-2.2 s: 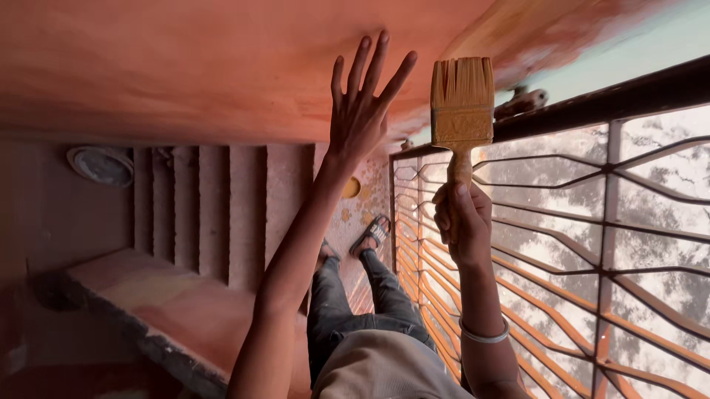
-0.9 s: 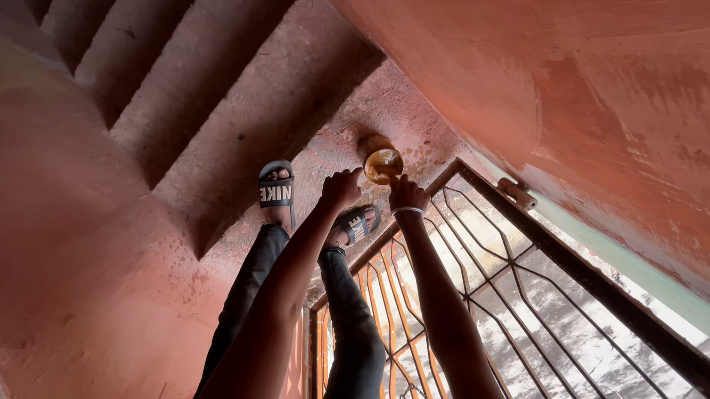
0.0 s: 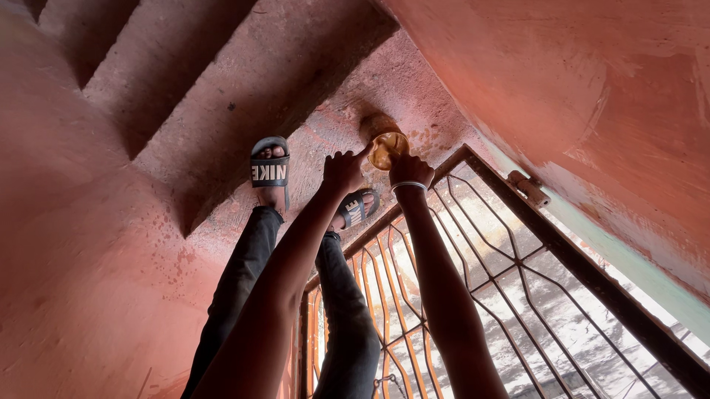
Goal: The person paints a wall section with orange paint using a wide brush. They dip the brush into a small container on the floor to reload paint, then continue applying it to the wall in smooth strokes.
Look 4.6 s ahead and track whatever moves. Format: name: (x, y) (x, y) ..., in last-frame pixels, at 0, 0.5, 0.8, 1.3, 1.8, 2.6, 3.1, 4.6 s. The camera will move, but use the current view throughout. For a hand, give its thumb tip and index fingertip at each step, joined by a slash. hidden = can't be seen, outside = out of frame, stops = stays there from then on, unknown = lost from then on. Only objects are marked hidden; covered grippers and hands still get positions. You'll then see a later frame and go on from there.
wide paintbrush coated in orange paint: (393, 153) (401, 153) (402, 153) (406, 156) (404, 158) (407, 149) (409, 157) (400, 164)
left hand: (355, 173)/(370, 143) (360, 173)/(372, 142) (359, 168)/(373, 138) (367, 164)/(371, 131) (359, 159)/(368, 126) (360, 153)/(371, 125) (355, 156)/(368, 128) (356, 159)/(368, 134)
right hand: (389, 154)/(405, 162) (400, 148)/(413, 153) (411, 165)/(421, 161) (422, 176)/(427, 162) (420, 178)/(426, 169) (437, 166)/(426, 178) (438, 184)/(426, 189) (413, 200)/(419, 200)

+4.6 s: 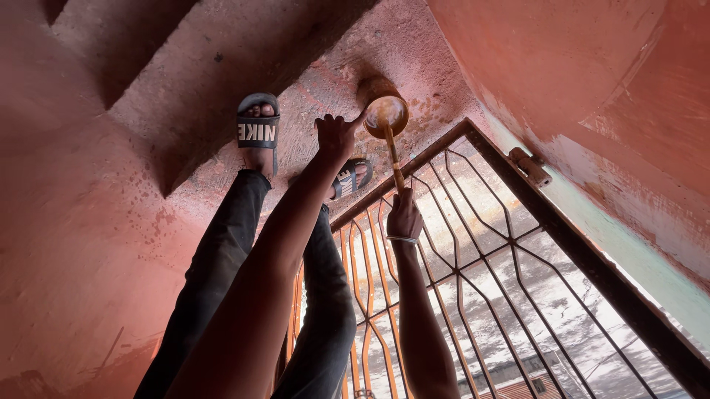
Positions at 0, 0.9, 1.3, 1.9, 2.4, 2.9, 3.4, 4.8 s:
wide paintbrush coated in orange paint: (393, 151) (474, 199) (624, 239) (631, 240) (666, 223) outside outside (646, 142)
left hand: (347, 133)/(366, 109) (565, 172)/(619, 140) outside outside outside outside outside outside
right hand: (397, 192)/(403, 194) (466, 243)/(445, 243) (607, 298)/(567, 289) (610, 296)/(580, 301) (640, 277)/(602, 280) (702, 234)/(660, 234) outside (604, 187)/(577, 182)

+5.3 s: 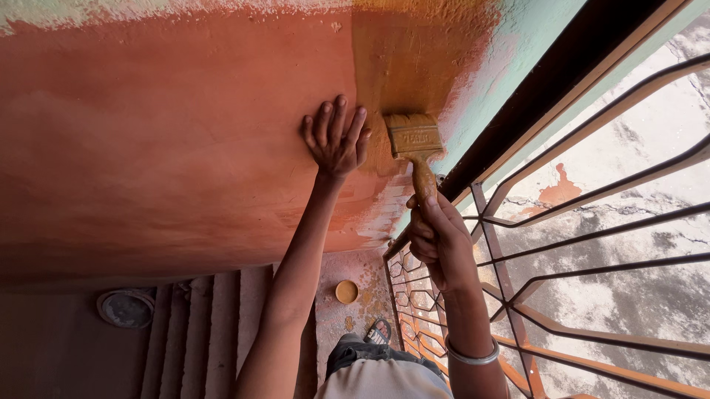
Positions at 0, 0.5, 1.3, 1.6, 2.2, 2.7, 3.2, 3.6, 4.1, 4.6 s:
wide paintbrush coated in orange paint: (416, 143) (394, 198) (412, 159) (397, 211) (417, 160) (406, 171) (401, 188) (395, 176) (399, 193) (425, 164)
right hand: (432, 201)/(412, 207) (399, 235)/(393, 242) (418, 206)/(408, 214) (405, 238)/(397, 247) (422, 207)/(408, 213) (423, 211)/(404, 222) (408, 232)/(395, 235) (411, 226)/(398, 225) (408, 237)/(396, 238) (438, 222)/(421, 220)

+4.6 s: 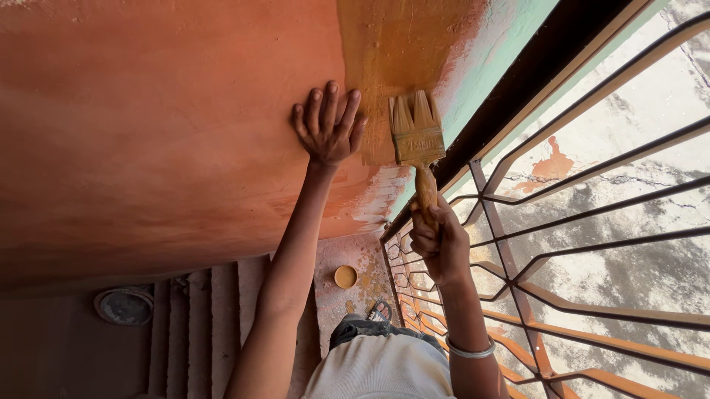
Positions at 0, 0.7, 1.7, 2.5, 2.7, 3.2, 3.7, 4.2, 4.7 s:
wide paintbrush coated in orange paint: (419, 147) (407, 165) (422, 146) (416, 157) (404, 167) (420, 157) (400, 203) (421, 156) (391, 164)
right hand: (435, 209)/(417, 208) (422, 215)/(407, 216) (430, 214)/(412, 209) (428, 216)/(412, 215) (413, 213)/(401, 215) (433, 214)/(418, 214) (409, 236)/(403, 242) (426, 214)/(412, 212) (405, 213)/(394, 215)

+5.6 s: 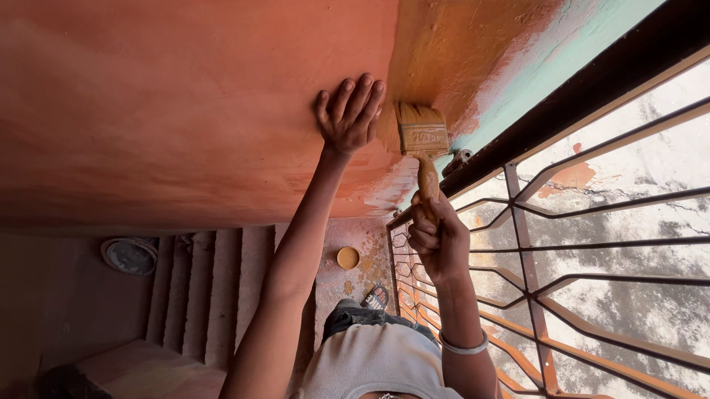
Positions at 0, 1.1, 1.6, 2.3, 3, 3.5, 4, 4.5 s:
wide paintbrush coated in orange paint: (424, 141) (437, 134) (396, 179) (401, 189) (404, 165) (423, 150) (395, 193) (429, 139)
left hand: (378, 108)/(380, 82) (379, 108)/(382, 83) (380, 106)/(381, 85) (383, 105)/(385, 84) (380, 110)/(383, 88) (377, 108)/(381, 86) (374, 109)/(377, 87) (370, 118)/(373, 98)
right hand: (437, 202)/(420, 203) (441, 201)/(422, 199) (402, 213)/(392, 219) (407, 224)/(398, 227) (410, 212)/(401, 215) (432, 210)/(416, 209) (401, 227)/(397, 233) (442, 211)/(422, 210)

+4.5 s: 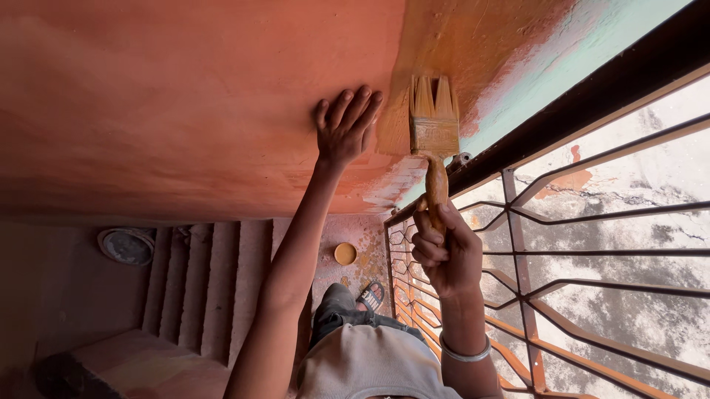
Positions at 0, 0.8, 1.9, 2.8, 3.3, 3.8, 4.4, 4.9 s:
wide paintbrush coated in orange paint: (434, 137) (415, 150) (434, 145) (433, 149) (393, 179) (415, 158) (432, 154) (415, 196)
left hand: (373, 113)/(377, 93) (361, 155)/(369, 124) (362, 164)/(368, 129) (361, 165)/(371, 134) (361, 167)/(370, 135) (363, 169)/(371, 136) (374, 176)/(379, 141) (385, 181)/(392, 148)
right hand: (445, 209)/(426, 208) (426, 206)/(411, 208) (436, 207)/(422, 205) (433, 210)/(418, 208) (399, 213)/(394, 221) (417, 209)/(406, 209) (439, 210)/(426, 209) (416, 227)/(414, 234)

